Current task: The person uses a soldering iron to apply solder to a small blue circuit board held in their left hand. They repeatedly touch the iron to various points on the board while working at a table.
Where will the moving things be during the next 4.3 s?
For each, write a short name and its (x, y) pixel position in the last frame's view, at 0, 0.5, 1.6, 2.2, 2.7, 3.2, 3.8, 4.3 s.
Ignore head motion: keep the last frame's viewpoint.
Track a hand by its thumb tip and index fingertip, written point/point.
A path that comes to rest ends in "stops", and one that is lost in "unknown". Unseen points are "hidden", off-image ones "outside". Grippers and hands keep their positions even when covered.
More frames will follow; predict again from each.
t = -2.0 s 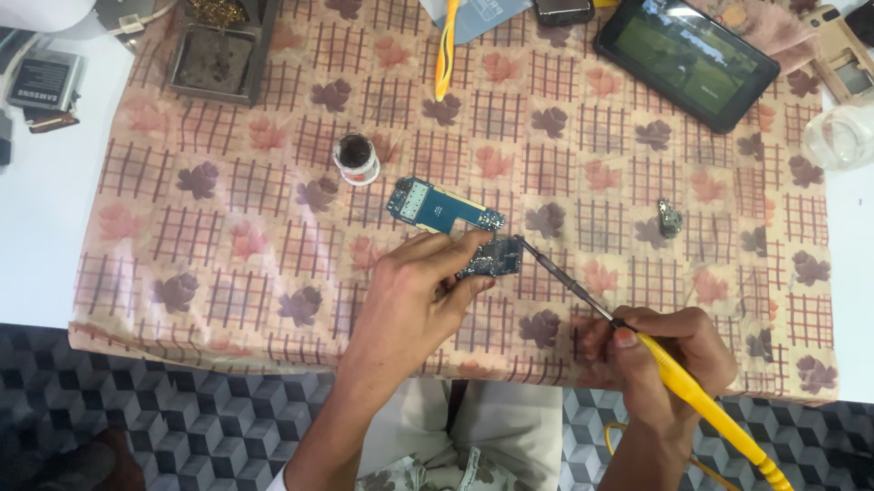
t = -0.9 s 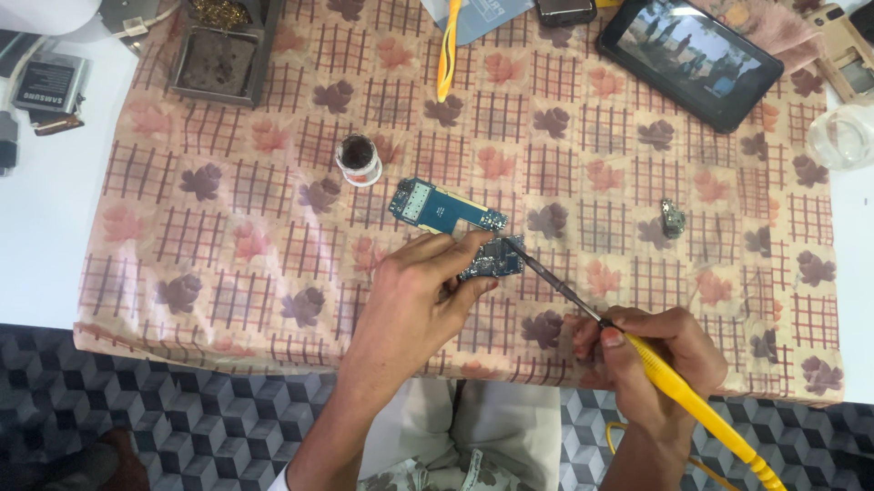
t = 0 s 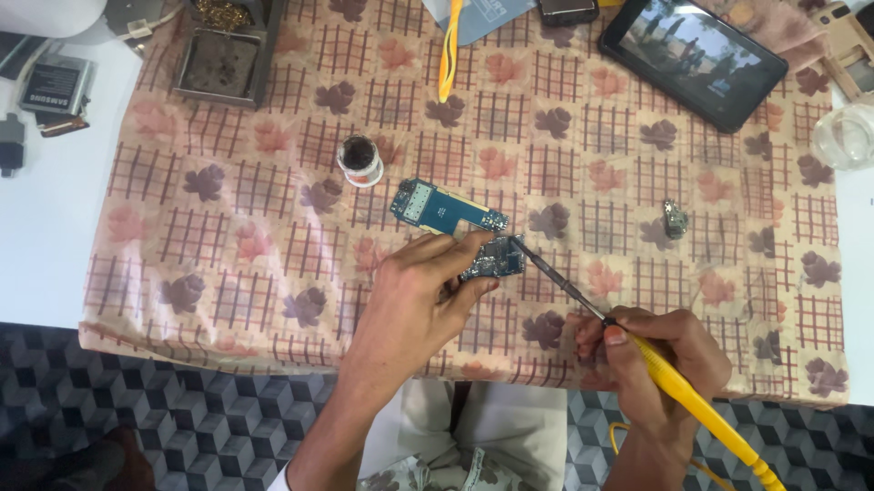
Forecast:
yellow soldering iron: (657, 366) (652, 365) (676, 358) (670, 364) stops
right hand: (619, 327)/(628, 329) (615, 331)/(621, 333) (646, 328)/(649, 338) (641, 328)/(642, 339) (641, 330)/(644, 338) (637, 329)/(638, 336) (641, 327)/(642, 341) (640, 322)/(642, 339)

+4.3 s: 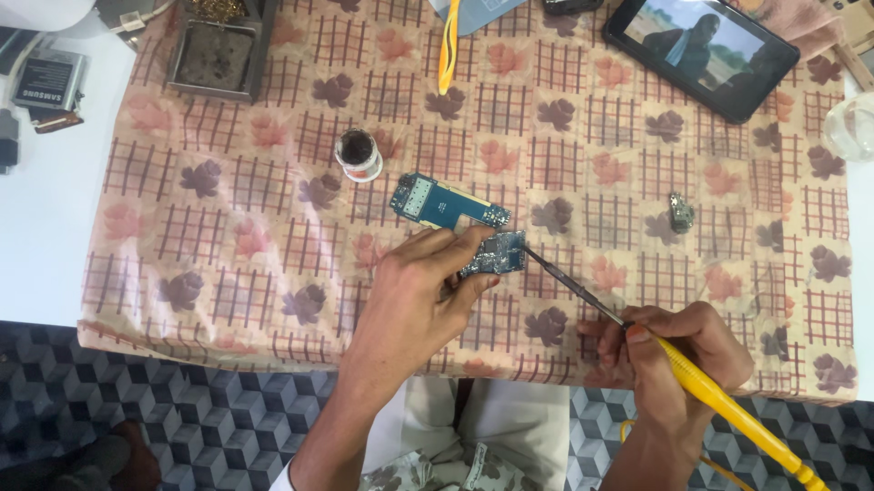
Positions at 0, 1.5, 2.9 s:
yellow soldering iron: (675, 360) (672, 354) (697, 357)
small dark blue circuit board: (493, 254) (490, 254) (480, 234)
left hand: (486, 279)/(487, 229) (482, 279)/(487, 228) (464, 268)/(458, 207)
right hand: (646, 323)/(648, 340) (642, 319)/(643, 333) (673, 327)/(669, 351)

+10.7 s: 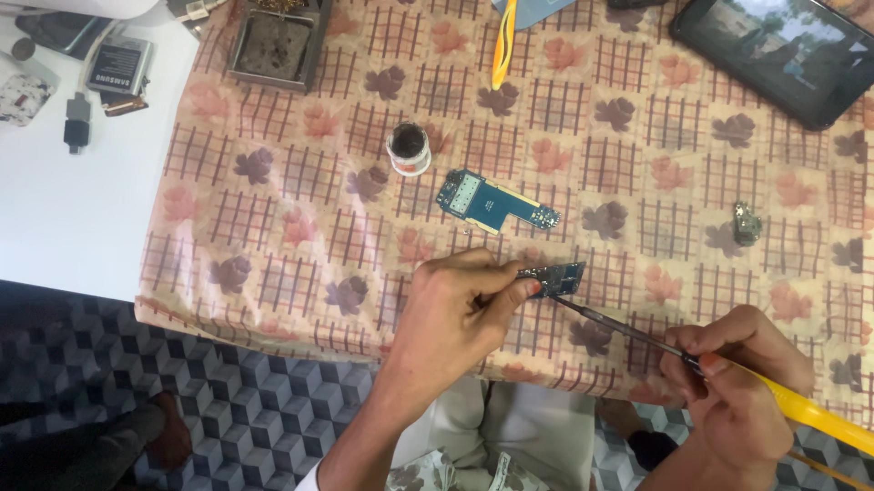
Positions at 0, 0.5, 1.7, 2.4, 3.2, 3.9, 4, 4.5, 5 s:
yellow soldering iron: (748, 382) (735, 378) (766, 392) (772, 378) (781, 389) (774, 394) (761, 396) (740, 381) (754, 390)
right hand: (726, 363)/(703, 354) (710, 372)/(697, 370) (734, 374)/(709, 373) (738, 352)/(706, 350) (749, 356)/(721, 353) (739, 371)/(712, 368) (734, 370)/(705, 366) (718, 361)/(693, 355) (727, 368)/(701, 358)

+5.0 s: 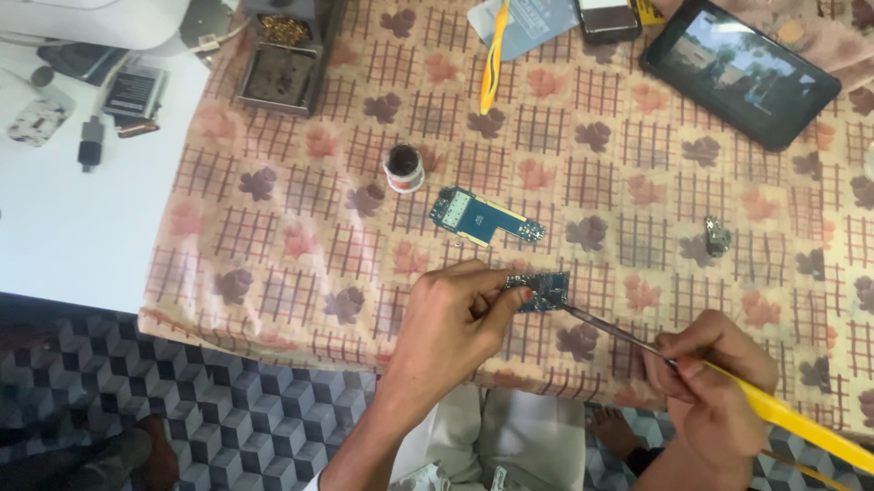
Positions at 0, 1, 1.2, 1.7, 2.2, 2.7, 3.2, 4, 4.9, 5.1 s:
yellow soldering iron: (731, 387) (717, 385) (710, 382) (711, 385) (723, 381) (719, 384) (738, 378) (666, 308) (618, 362) (616, 359)
small dark blue circuit board: (537, 291) (534, 288) (534, 286) (538, 288) (538, 284) (537, 287) (536, 290) (522, 309) (547, 322) (548, 316)
left hand: (521, 296)/(514, 283) (508, 287)/(515, 278) (508, 290)/(514, 280) (513, 291)/(518, 278) (514, 289)/(518, 277) (516, 287)/(518, 283) (514, 287)/(516, 281) (511, 303)/(508, 300) (518, 327)/(514, 317) (518, 323)/(516, 315)
right hand: (705, 368)/(681, 359) (679, 363)/(676, 356) (671, 362)/(672, 364) (669, 356)/(673, 365) (681, 350)/(678, 361) (680, 357)/(678, 367) (760, 377)/(687, 326) (621, 264)/(627, 255) (566, 341)/(573, 319) (566, 335)/(576, 317)

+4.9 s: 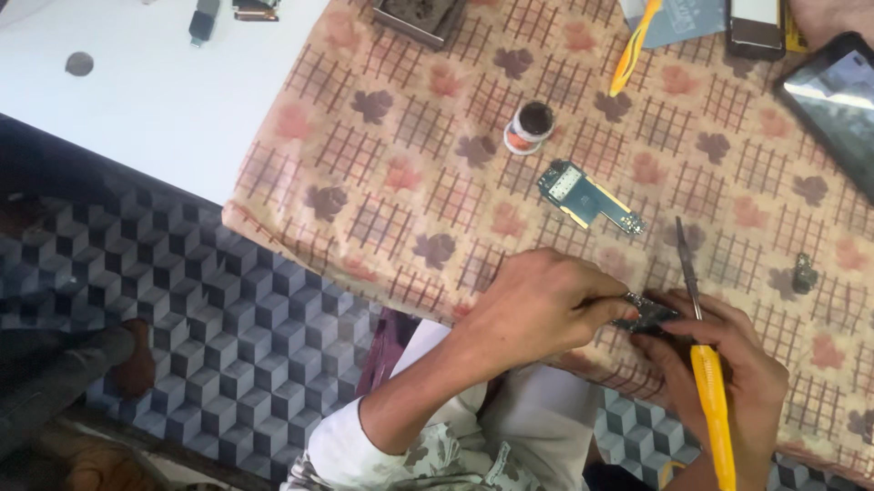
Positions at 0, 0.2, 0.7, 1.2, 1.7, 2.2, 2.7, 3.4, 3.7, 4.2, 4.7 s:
yellow soldering iron: (706, 368) (706, 365) (715, 368) (734, 371) (855, 417) (847, 400) (807, 420) (803, 434) (795, 432) stops
small dark blue circuit board: (645, 314) (648, 308) (652, 297) (635, 271) (631, 276) (636, 273) (640, 283) (637, 291) stops
left hand: (627, 312)/(618, 302) (627, 308)/(619, 300) (634, 290)/(629, 280) (612, 260)/(609, 262) (613, 267)/(607, 263) (620, 273)/(610, 266) (621, 271)/(613, 274) (620, 279)/(608, 281) (621, 282)/(606, 282) (620, 282)/(612, 266) (618, 283)/(620, 267)
right hand: (648, 336)/(666, 317) (650, 331)/(672, 315) (661, 328)/(687, 309) (688, 324)/(708, 315) (845, 374)/(806, 392) (843, 381)/(803, 374) (780, 403)/(753, 386) (782, 413)/(756, 395) (772, 409)/(751, 393) (774, 412)/(753, 394) (779, 412)/(756, 396)

